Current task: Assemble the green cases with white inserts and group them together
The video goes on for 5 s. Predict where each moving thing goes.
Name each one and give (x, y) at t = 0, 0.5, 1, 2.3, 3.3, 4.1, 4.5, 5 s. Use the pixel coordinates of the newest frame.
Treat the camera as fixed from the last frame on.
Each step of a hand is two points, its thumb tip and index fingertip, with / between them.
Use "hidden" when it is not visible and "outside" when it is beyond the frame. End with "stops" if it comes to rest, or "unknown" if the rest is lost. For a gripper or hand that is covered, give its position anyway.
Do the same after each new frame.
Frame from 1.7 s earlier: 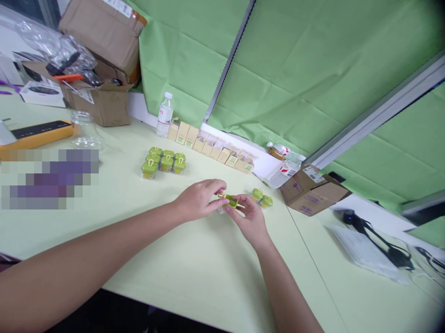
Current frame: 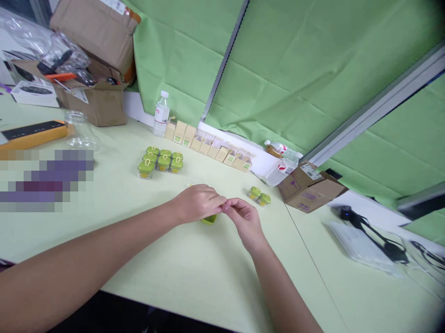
right hand: (224, 205)/(224, 208) (227, 203)/(225, 205) (228, 202)/(227, 204) (230, 202)/(232, 203) (229, 202)/(230, 204) (229, 202)/(230, 203) (228, 206)/(228, 200) (227, 208)/(220, 202)

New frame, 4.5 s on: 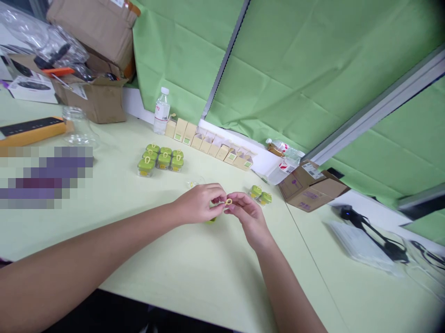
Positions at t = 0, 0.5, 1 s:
left hand: (223, 203)/(223, 207) (222, 205)/(221, 205) (222, 200)/(225, 198)

